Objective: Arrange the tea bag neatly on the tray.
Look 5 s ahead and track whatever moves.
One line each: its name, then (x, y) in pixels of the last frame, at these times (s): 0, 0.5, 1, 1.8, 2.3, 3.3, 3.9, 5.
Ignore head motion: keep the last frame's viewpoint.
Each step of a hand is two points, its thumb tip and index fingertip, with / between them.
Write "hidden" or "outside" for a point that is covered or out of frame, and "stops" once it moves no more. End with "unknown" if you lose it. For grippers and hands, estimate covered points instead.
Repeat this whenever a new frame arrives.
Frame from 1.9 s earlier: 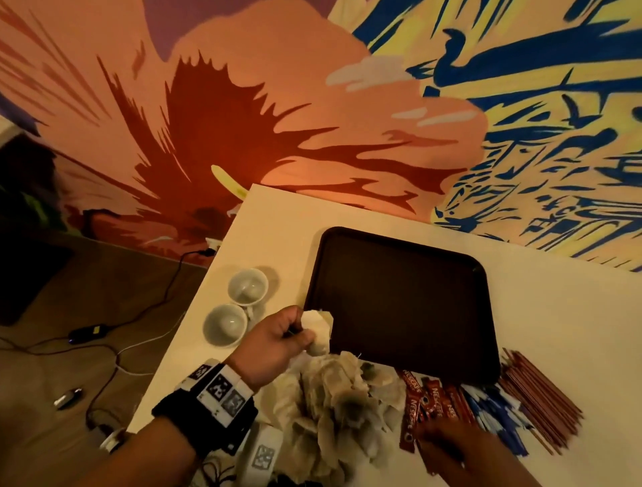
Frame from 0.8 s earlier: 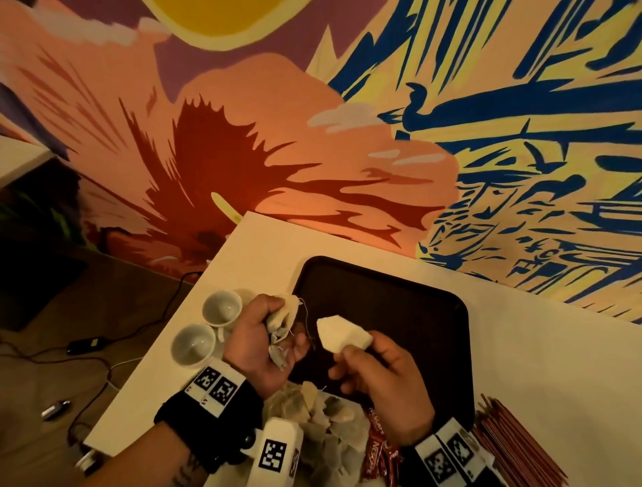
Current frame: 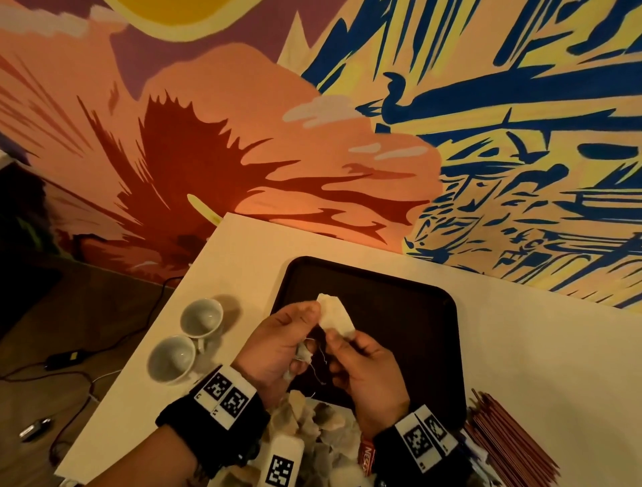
white tea bag: (334, 315) (311, 312) (301, 278) (299, 265) stops
white tea bag: hidden hidden hidden hidden (276, 293) (319, 283) (323, 293) (316, 266)
white tea bag: hidden hidden hidden hidden hidden (286, 286) (275, 284) (283, 271)
left hand: (319, 307)/(329, 309) (311, 306)/(312, 310) (272, 314)/(272, 315) (268, 283)/(273, 289) (269, 263)/(276, 261) (298, 262)/(307, 271) (275, 279)/(278, 268) (282, 263)/(283, 259)
right hand: (328, 333)/(325, 341) (309, 304)/(305, 301) (300, 267)/(304, 268) (302, 245)/(313, 248) (278, 296)/(281, 302) (327, 269)/(323, 262) (321, 285)/(322, 287) (315, 260)/(323, 253)

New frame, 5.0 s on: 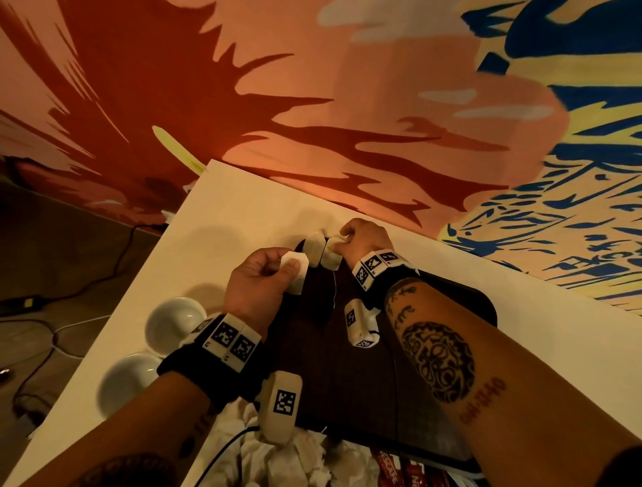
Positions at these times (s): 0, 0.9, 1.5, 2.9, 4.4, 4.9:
white tea bag: (294, 271) (365, 303) (369, 328) (350, 259) hidden hidden
white tea bag: hidden hidden hidden (303, 300) (305, 271) (308, 260)
left hand: (294, 261)/(295, 253) (368, 294)/(359, 294) (305, 308)/(314, 320) (300, 291)/(300, 265) (263, 328)/(267, 313) (264, 327)/(267, 313)
right hand: (332, 244)/(341, 234) (363, 288)/(366, 288) (371, 316)/(375, 318) (350, 245)/(361, 233) (305, 264)/(312, 262) (308, 253)/(318, 246)

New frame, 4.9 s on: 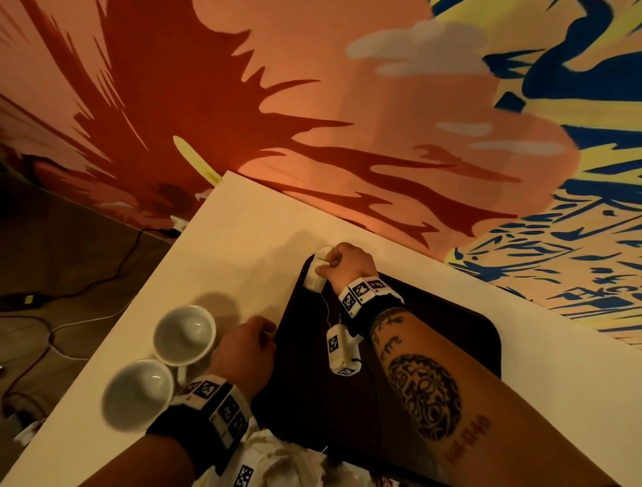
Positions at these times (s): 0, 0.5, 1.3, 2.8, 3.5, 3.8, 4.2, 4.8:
white tea bag: hidden hidden hidden (360, 369) (387, 343) (414, 304) (341, 328) (334, 284)
white tea bag: hidden hidden hidden (329, 366) (322, 341) (287, 317) (268, 310) (278, 317)
white tea bag: hidden hidden hidden hidden (291, 330) (258, 312) (237, 298) (247, 306)
left hand: (269, 340)/(273, 325) (258, 357)/(263, 339) (234, 457)/(224, 440) (361, 378)/(362, 358) (316, 338)/(309, 329) (283, 315)/(287, 314) (265, 306)/(273, 296) (281, 307)/(284, 301)
right hand: (317, 268)/(327, 261) (325, 374)/(327, 359) (346, 409)/(334, 384) (350, 361)/(366, 360) (388, 320)/(391, 322) (425, 287)/(426, 290) (338, 317)/(342, 316) (338, 274)/(343, 270)

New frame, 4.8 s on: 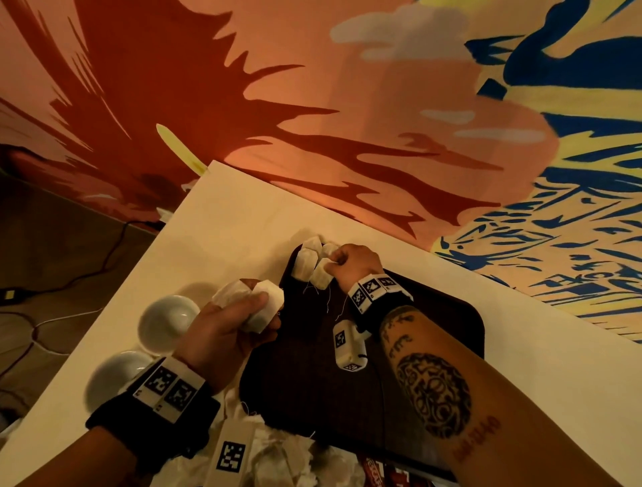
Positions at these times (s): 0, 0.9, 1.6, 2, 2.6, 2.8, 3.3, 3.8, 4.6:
white tea bag: (264, 304) (297, 304) (356, 322) (342, 313) (341, 279) stops
white tea bag: (232, 294) (263, 299) (273, 339) (267, 315) (265, 307) (272, 309) (303, 320) (333, 339) (298, 314)
white tea bag: hidden hidden hidden hidden hidden hidden (281, 310) (303, 340) (236, 316)
left hand: (267, 295)/(269, 289) (297, 288)/(299, 291) (283, 323)/(290, 323) (277, 312)/(282, 299) (274, 308)/(281, 299) (282, 311)/(286, 303) (309, 315)/(306, 302) (327, 345)/(326, 334) (262, 315)/(265, 321)
right hand: (325, 263)/(331, 260) (299, 277)/(302, 280) (359, 309)/(359, 308) (341, 304)/(345, 300) (342, 269)/(349, 266) (341, 273)/(349, 265) (315, 276)/(318, 282) (327, 328)/(330, 326) (298, 304)/(304, 302)

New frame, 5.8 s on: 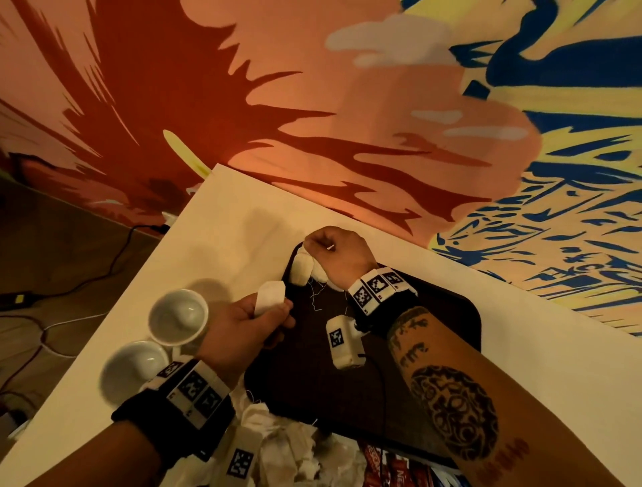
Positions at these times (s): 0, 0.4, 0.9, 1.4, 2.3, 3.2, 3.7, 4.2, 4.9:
white tea bag: (270, 298) (304, 307) (332, 318) (318, 290) (322, 275) stops
white tea bag: hidden hidden hidden hidden hidden (261, 458) outside (273, 449) (360, 386)
left hand: (284, 304)/(289, 304) (309, 318)/(315, 317) (268, 311)/(272, 306) (263, 327)/(269, 312) (256, 327)/(256, 316) (251, 435)/(252, 416) (239, 442)/(229, 439) (271, 384)/(271, 375) (338, 376)/(330, 352)
right hand: (304, 241)/(304, 244) (302, 296)/(309, 301) (332, 309)/(335, 311) (317, 283)/(324, 282) (322, 339)/(323, 336) (348, 412)/(326, 395) (341, 412)/(328, 401) (292, 392)/(292, 381) (347, 353)/(352, 337)

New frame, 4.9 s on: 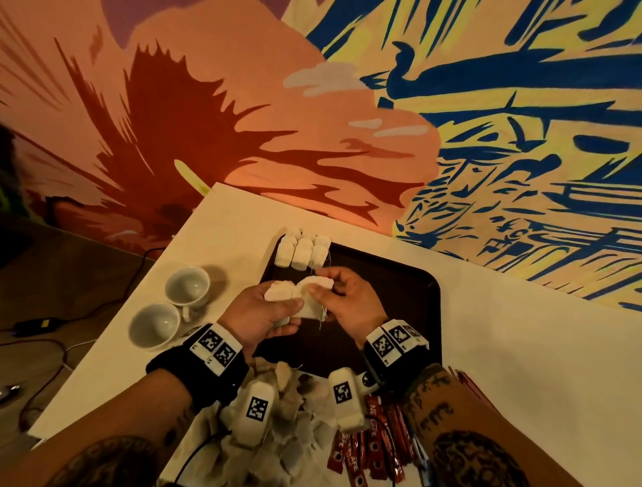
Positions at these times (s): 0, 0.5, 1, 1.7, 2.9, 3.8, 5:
white tea bag: (314, 297) (343, 290) (334, 267) (336, 250) (338, 243) (338, 243) hidden
white tea bag: (282, 298) (269, 286) (268, 272) (271, 274) (297, 282) (304, 287) (316, 261)
white tea bag: hidden hidden hidden hidden (281, 273) (283, 283) (260, 272)
left hand: (302, 301)/(298, 289) (275, 272)/(282, 277) (273, 261)/(279, 264) (277, 262)/(282, 266) (300, 284)/(289, 265) (303, 298)/(296, 282) (271, 275)/(270, 271)
right hand: (309, 287)/(314, 278) (342, 285)/(344, 281) (337, 262)/(340, 264) (337, 244)/(343, 244) (299, 279)/(300, 286) (307, 289)/(310, 280) (315, 253)/(316, 251)

